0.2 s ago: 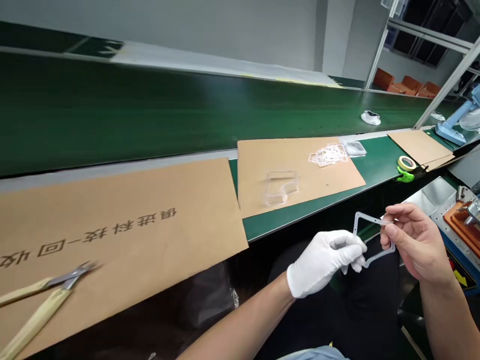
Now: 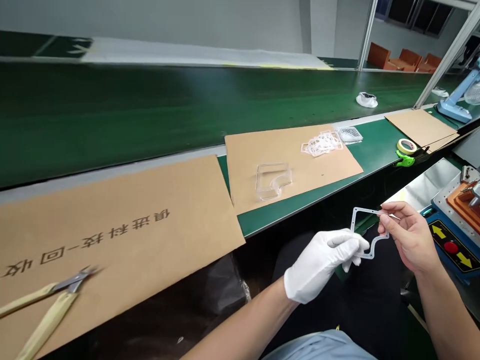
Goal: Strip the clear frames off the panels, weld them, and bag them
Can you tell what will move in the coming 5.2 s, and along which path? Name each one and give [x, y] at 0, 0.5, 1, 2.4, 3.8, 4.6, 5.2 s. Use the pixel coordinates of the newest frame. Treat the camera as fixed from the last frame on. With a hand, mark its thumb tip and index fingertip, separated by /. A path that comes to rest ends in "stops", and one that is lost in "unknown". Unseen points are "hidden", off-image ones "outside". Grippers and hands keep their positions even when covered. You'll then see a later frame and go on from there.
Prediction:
thin white gasket frame: [369, 232] [348, 238] [345, 239] [350, 240] [353, 252] [314, 226] [266, 185]
left hand: [363, 239]/[367, 253] [362, 240]/[361, 237] [356, 238]/[355, 245] [349, 251]/[357, 250] [333, 230]/[344, 239] [305, 228]/[319, 207] [254, 193]/[264, 194]
right hand: [380, 214]/[381, 207] [359, 259]/[358, 247] [359, 256]/[355, 248] [361, 254]/[355, 257] [365, 254]/[353, 256] [319, 231]/[315, 221] [271, 172]/[279, 176]

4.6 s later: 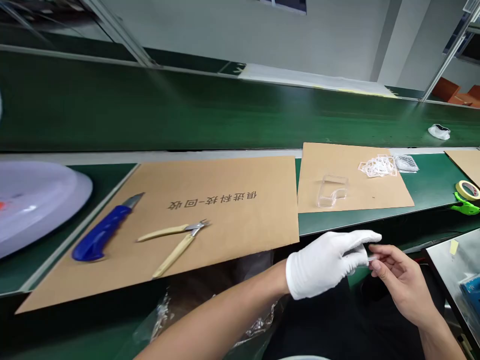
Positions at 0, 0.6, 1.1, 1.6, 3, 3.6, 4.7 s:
thin white gasket frame: [371, 256] [332, 195] [320, 178] [319, 174] [326, 177] stops
left hand: [368, 257]/[380, 238] [328, 206]/[332, 207] [318, 176]/[325, 178] [319, 168]/[326, 168] [325, 171]/[329, 170] [327, 174]/[329, 173] [326, 170]/[324, 178]
right hand: [374, 263]/[370, 250] [348, 192]/[349, 195] [334, 187]/[340, 188] [334, 183]/[339, 185] [338, 178]/[343, 186] [340, 179]/[347, 180] [342, 177]/[341, 178]

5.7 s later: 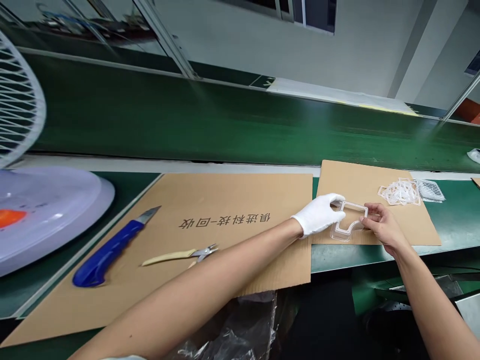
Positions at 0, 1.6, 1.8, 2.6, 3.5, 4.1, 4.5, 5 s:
black panel with gray rim: hidden [435, 189] [451, 202] outside [400, 359] [404, 338] [398, 337] [412, 322]
small bubble wrap pouch: hidden [437, 190] [455, 203] outside outside hidden hidden hidden
left hand: [342, 216]/[344, 202] [434, 184]/[430, 187] [452, 195]/[446, 200] outside/[423, 340] outside [250, 290]/[253, 293] [303, 318]/[306, 304] outside/[408, 301]

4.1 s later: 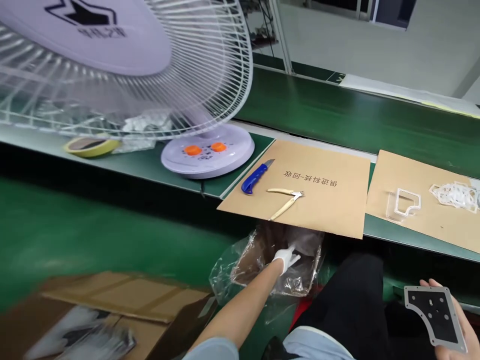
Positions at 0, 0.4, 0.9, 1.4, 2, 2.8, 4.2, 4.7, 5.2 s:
black panel with gray rim: [435, 315] [434, 306] [450, 298] [410, 214] [403, 206] [401, 207] [405, 203] hidden hidden
left hand: [305, 238]/[305, 242] [348, 266]/[349, 259] [439, 333]/[451, 280] [412, 234]/[419, 219] [407, 216]/[405, 208] [401, 226]/[402, 207] [400, 188]/[397, 182] unknown
right hand: [447, 348]/[434, 286] [446, 354]/[431, 276] [476, 329]/[436, 272] [431, 228]/[421, 216] [405, 213]/[412, 198] [405, 213]/[411, 198] [426, 239]/[421, 222] outside outside

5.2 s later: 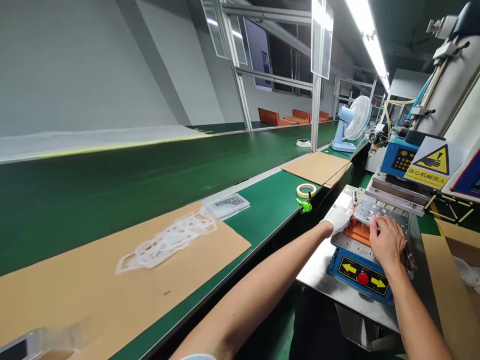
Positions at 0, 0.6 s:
left hand: [358, 208]/[353, 221] [358, 202]/[354, 211]

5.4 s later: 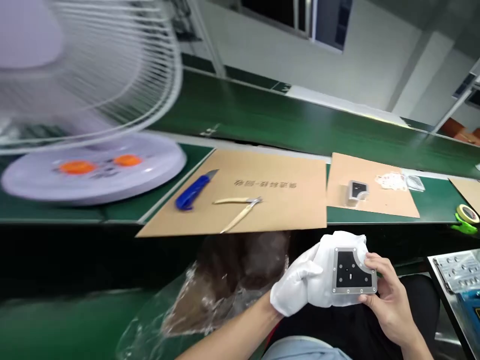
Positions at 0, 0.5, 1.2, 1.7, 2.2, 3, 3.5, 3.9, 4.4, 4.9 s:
clear plastic housing: [356, 194] [356, 194] [356, 194] [356, 194] [374, 206] outside outside outside outside outside
black panel with gray rim: [359, 189] [359, 189] [359, 189] [359, 189] [375, 200] outside outside outside outside outside
black panel in clear case: [353, 271] [386, 211] [371, 152] [374, 155] stops
white foam bag: [330, 266] [381, 198] [370, 156] stops
left hand: [333, 260]/[351, 240] [406, 198]/[397, 180] [371, 147]/[365, 144] [364, 171]/[363, 166] [370, 215]/[380, 189] outside unknown
right hand: [359, 293]/[364, 265] [406, 222]/[421, 208] [348, 208]/[367, 187] [343, 205]/[364, 190] [414, 255]/[417, 241] outside outside outside outside outside

